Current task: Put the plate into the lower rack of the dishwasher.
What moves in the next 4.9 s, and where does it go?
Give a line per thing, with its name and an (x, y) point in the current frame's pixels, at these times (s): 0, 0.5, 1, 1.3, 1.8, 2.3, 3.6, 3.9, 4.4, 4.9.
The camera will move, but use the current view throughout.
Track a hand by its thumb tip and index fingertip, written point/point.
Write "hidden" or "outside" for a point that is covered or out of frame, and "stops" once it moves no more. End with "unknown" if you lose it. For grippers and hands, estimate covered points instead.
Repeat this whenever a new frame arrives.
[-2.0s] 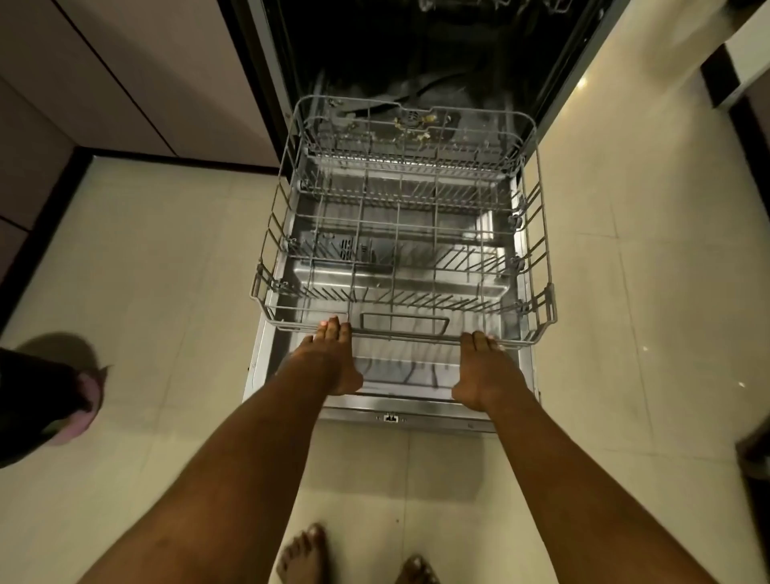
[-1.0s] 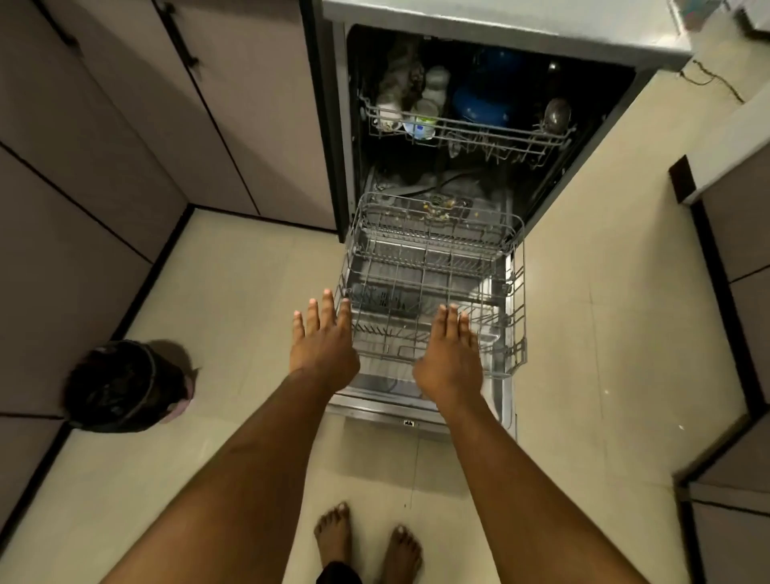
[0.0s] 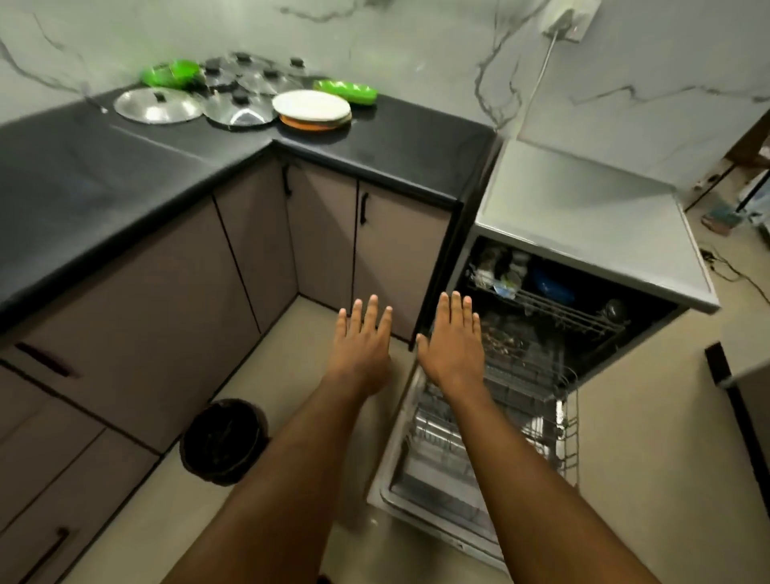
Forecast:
white plate with pink roses: (312, 105) (312, 105) (312, 105) (312, 105) (312, 105) (312, 105) (305, 68) (337, 47) (364, 111) (377, 159)
left hand: (379, 340)/(379, 293) (289, 237)/(285, 197) (280, 177)/(273, 143) (272, 154)/(265, 125) (274, 132)/(271, 113) (270, 128)/(276, 132) (269, 127)/(275, 131) (269, 124)/(276, 129) (290, 142)/(286, 130) (310, 176)/(302, 147)
right hand: (416, 324)/(446, 283) (335, 227)/(360, 190) (312, 171)/(328, 138) (301, 150)/(313, 120) (302, 118)/(312, 93) (309, 116)/(312, 91) (329, 73)/(324, 68) (346, 43)/(351, 49) (380, 120)/(380, 116) (393, 173)/(396, 169)

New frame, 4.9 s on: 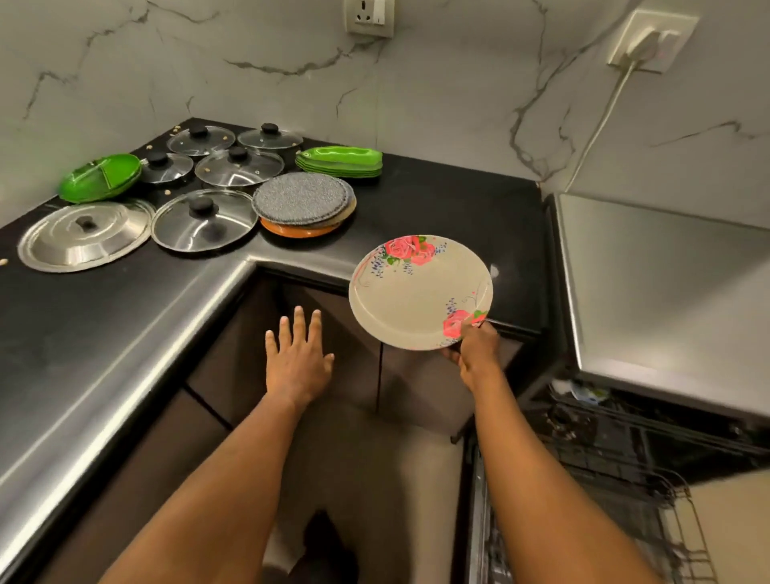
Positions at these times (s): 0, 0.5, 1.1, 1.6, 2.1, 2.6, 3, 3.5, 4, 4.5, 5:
white plate with pink roses: (421, 293) (473, 392) outside outside outside outside (758, 583) (749, 548) (751, 531) (736, 523) (735, 525)
left hand: (331, 350)/(311, 305) (371, 475)/(350, 410) outside outside outside outside/(653, 582) outside/(637, 546) (630, 574)/(613, 522) (627, 566)/(611, 518) stops
right hand: (455, 325)/(455, 312) (527, 458)/(522, 436) outside outside outside outside outside outside outside (769, 548)/(768, 547) outside

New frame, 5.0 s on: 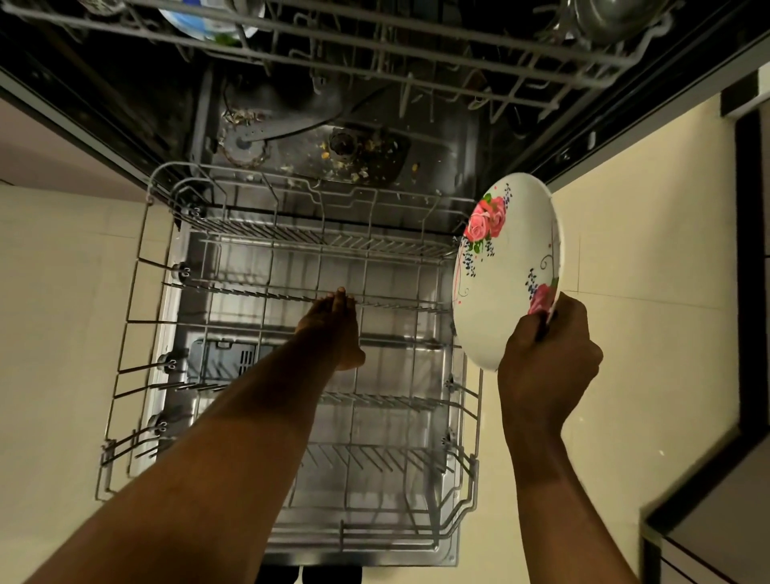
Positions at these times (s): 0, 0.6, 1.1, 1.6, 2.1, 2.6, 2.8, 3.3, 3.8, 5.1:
white plate with pink roses: (507, 271) (477, 275) stops
left hand: (356, 347)/(349, 286) (357, 348)/(349, 286) (336, 349)/(342, 289) (282, 397)/(285, 335) outside unknown
right hand: (550, 306)/(553, 304) (506, 306)/(530, 275) (496, 306)/(538, 281) (382, 398)/(423, 329) unknown

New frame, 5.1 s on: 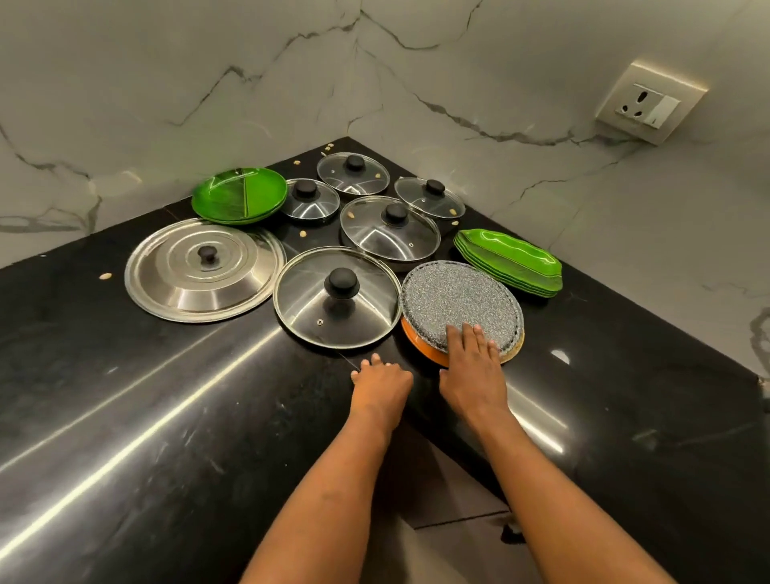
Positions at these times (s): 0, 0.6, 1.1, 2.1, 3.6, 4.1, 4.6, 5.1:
gray speckled plate: (461, 307) (458, 304) (482, 270) (586, 455) outside outside outside outside
left hand: (379, 384)/(388, 374) (392, 368)/(393, 372) (388, 374)/(399, 372) (459, 503)/(443, 438) outside unknown
right hand: (446, 362)/(451, 319) (446, 338)/(446, 328) (520, 326)/(512, 316) (637, 538)/(636, 518) outside unknown

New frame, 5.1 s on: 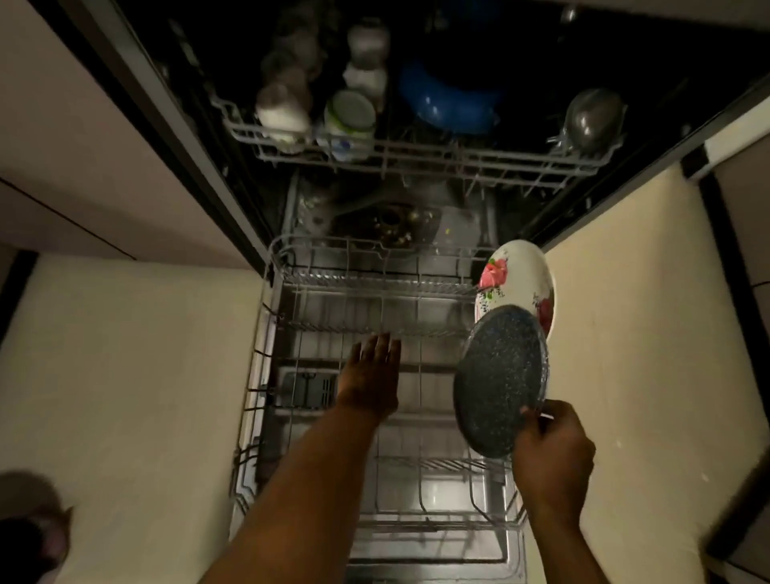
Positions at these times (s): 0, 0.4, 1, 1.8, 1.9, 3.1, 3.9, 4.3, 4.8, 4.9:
gray speckled plate: (500, 380) (512, 339) (524, 304) (507, 320) (508, 316) (513, 303) stops
left hand: (383, 376)/(394, 328) (407, 363)/(415, 320) (418, 371)/(414, 320) (418, 371)/(415, 322) (418, 371)/(415, 321) (368, 397)/(361, 334) unknown
right hand: (530, 405)/(535, 408) (538, 360)/(541, 364) (544, 315)/(548, 321) (529, 316)/(535, 310) (534, 317)/(536, 309) (434, 402)/(448, 348) unknown

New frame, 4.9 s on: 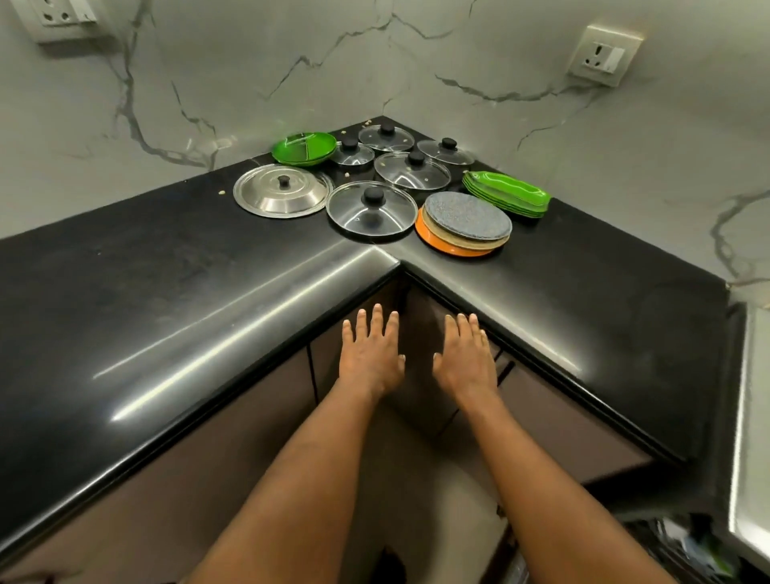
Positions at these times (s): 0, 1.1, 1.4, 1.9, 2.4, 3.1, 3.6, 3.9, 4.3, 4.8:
gray speckled plate: (468, 216) (468, 216) (463, 216) (476, 187) (548, 218) (551, 298) (545, 350) (552, 413) outside outside
left hand: (402, 347)/(393, 301) (405, 257)/(415, 247) (401, 266)/(411, 252) (400, 265)/(411, 251) (404, 267)/(418, 242) (468, 306)/(465, 265) (470, 387)/(463, 332) (457, 456)/(453, 388) outside/(464, 514) outside
right hand: (438, 344)/(453, 305) (443, 237)/(453, 218) (441, 233)/(447, 218) (489, 206)/(486, 203) (558, 230)/(565, 236) (569, 327)/(571, 324) (577, 403)/(573, 400) (591, 488)/(590, 481) outside outside

